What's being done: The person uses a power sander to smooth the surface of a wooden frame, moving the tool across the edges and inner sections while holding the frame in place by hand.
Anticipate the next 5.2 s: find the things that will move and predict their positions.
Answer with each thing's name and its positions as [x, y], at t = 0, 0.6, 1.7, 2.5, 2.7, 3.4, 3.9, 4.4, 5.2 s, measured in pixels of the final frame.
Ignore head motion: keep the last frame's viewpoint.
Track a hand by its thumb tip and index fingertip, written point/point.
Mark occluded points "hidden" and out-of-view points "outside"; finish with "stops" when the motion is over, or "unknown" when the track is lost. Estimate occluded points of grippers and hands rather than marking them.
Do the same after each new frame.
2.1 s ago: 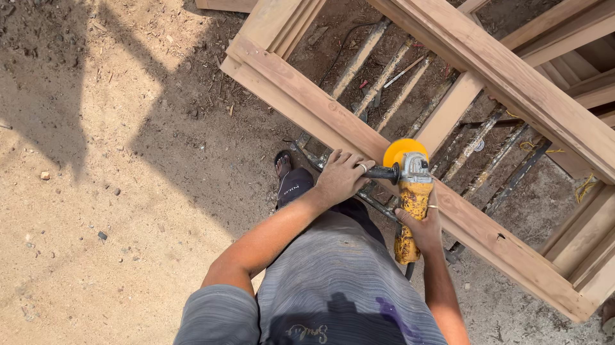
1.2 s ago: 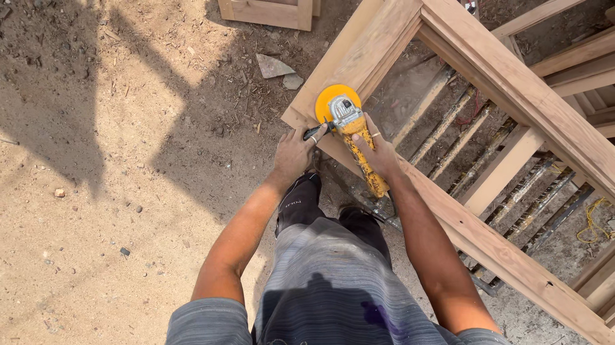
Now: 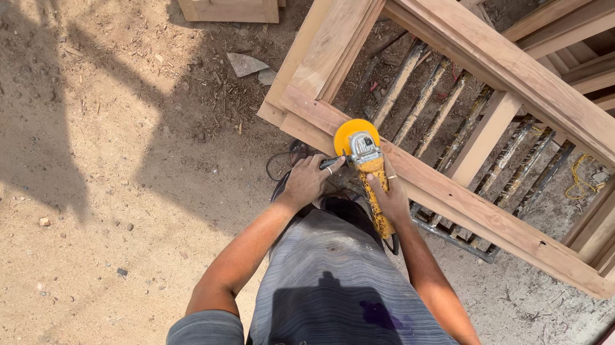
yellow angle grinder sander: [371, 172] [328, 134] [338, 145] [410, 196] [432, 210] [468, 241] [344, 143] [316, 87] [343, 134]
left hand: [326, 182]/[343, 159] [288, 149]/[297, 123] [297, 160]/[307, 135] [364, 192]/[386, 177] [385, 205]/[408, 190] [439, 222]/[460, 219] [304, 160]/[315, 135] [278, 108]/[283, 81] [302, 154]/[315, 130]
right hand: [368, 174]/[386, 153] [324, 132]/[336, 109] [336, 148]/[352, 141] [410, 198]/[426, 181] [433, 212]/[447, 196] [477, 246]/[483, 232] [345, 146]/[354, 136] [316, 88]/[330, 67] [345, 136]/[352, 121]

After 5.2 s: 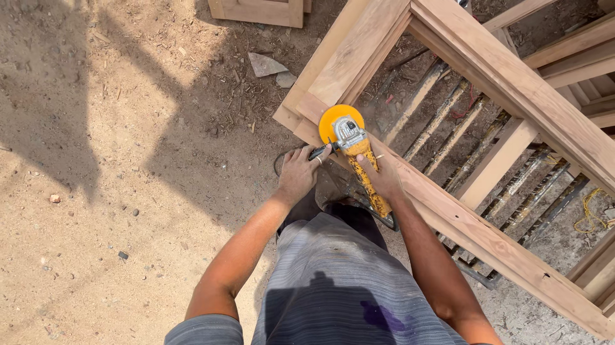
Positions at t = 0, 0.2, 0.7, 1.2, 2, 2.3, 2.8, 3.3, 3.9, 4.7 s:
yellow angle grinder sander: [358, 153] [379, 173] [353, 128] [425, 38] [449, 27] [472, 49] [435, 12] [424, 17] [396, 55] [359, 118]
left hand: [315, 168]/[331, 146] [332, 181]/[351, 160] [308, 145]/[323, 123] [379, 30]/[402, 14] [403, 15]/outside [425, 56]/[457, 20] [395, 3]/outside [382, 15]/outside [352, 63]/[368, 44] [317, 133]/[330, 112]
right hand: [360, 156]/[368, 140] [378, 176]/[390, 157] [357, 131]/[368, 109] [432, 28]/[444, 23] [453, 20]/[462, 24] [480, 40]/[490, 40] [442, 0]/[440, 29] [429, 9]/[431, 33] [402, 53]/[412, 40] [363, 122]/[372, 102]

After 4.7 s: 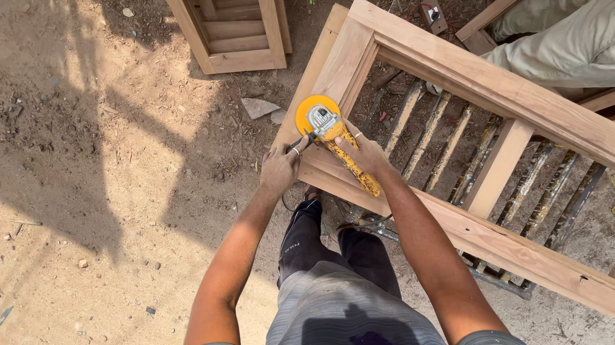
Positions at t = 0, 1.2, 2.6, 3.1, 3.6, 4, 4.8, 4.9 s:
yellow angle grinder sander: [335, 138] [326, 158] [345, 150] [351, 176] [364, 175] [369, 176] stops
left hand: [297, 158]/[307, 136] [290, 173]/[297, 155] [309, 157]/[311, 139] [316, 175]/[306, 167] [328, 170]/[320, 159] [335, 172]/[326, 162] stops
right hand: [338, 141]/[347, 120] [326, 162]/[339, 138] [341, 171]/[361, 135] [345, 197]/[365, 173] [352, 194]/[374, 176] [359, 197]/[378, 181] stops

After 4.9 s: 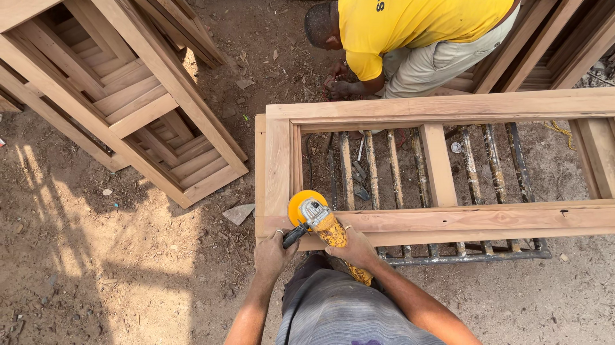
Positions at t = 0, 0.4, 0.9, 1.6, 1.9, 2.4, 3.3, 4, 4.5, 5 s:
yellow angle grinder sander: [328, 229] [329, 230] [329, 229] [330, 226] [335, 227] [375, 195] [421, 214] [432, 216] [372, 232] [365, 233]
left hand: [298, 240]/[288, 235] [299, 241]/[289, 236] [299, 240]/[290, 234] [299, 241]/[288, 236] [299, 238]/[293, 230] [365, 263]/[369, 230] [395, 266]/[383, 236] [345, 249]/[340, 231] [339, 240]/[326, 225] [338, 239]/[326, 227]
right hand: [327, 250]/[340, 226] [328, 251]/[344, 222] [329, 251]/[345, 221] [330, 250]/[341, 213] [335, 248]/[349, 221] [374, 197]/[368, 199] [429, 214]/[408, 207] [422, 222]/[427, 214] [368, 252]/[387, 222] [358, 246]/[376, 227]

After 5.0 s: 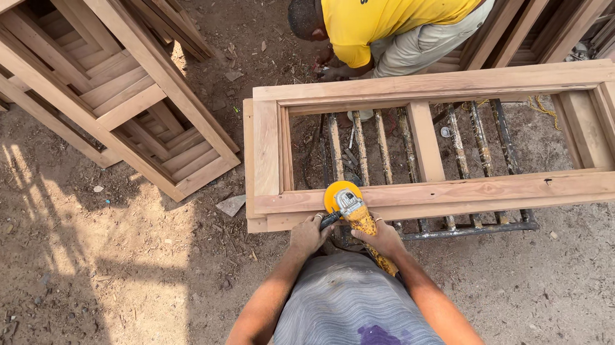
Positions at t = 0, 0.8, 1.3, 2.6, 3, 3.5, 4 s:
right hand: [353, 233]/[371, 214] [357, 222]/[374, 223] stops

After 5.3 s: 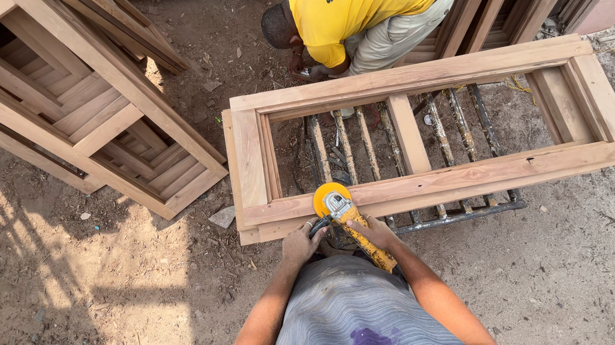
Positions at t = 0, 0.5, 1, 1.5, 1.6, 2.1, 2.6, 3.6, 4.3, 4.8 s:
yellow angle grinder sander: [351, 219] [350, 219] [351, 220] [350, 220] [350, 220] [349, 219] [373, 179] [358, 187] [269, 210] [250, 201]
left hand: [325, 230]/[316, 219] [326, 230]/[316, 219] [326, 230]/[316, 219] [325, 231]/[315, 220] [325, 232]/[314, 223] [324, 226]/[314, 217] [359, 235]/[359, 215] [326, 236]/[318, 224] [255, 240]/[250, 222] [239, 234]/[232, 216]
right hand: [350, 224]/[366, 220] [350, 224]/[365, 220] [350, 224]/[364, 221] [349, 225]/[364, 220] [349, 225]/[364, 219] [349, 242]/[361, 209] [374, 182]/[362, 186] [353, 207]/[361, 181] [265, 212]/[268, 190] [247, 202]/[248, 183]

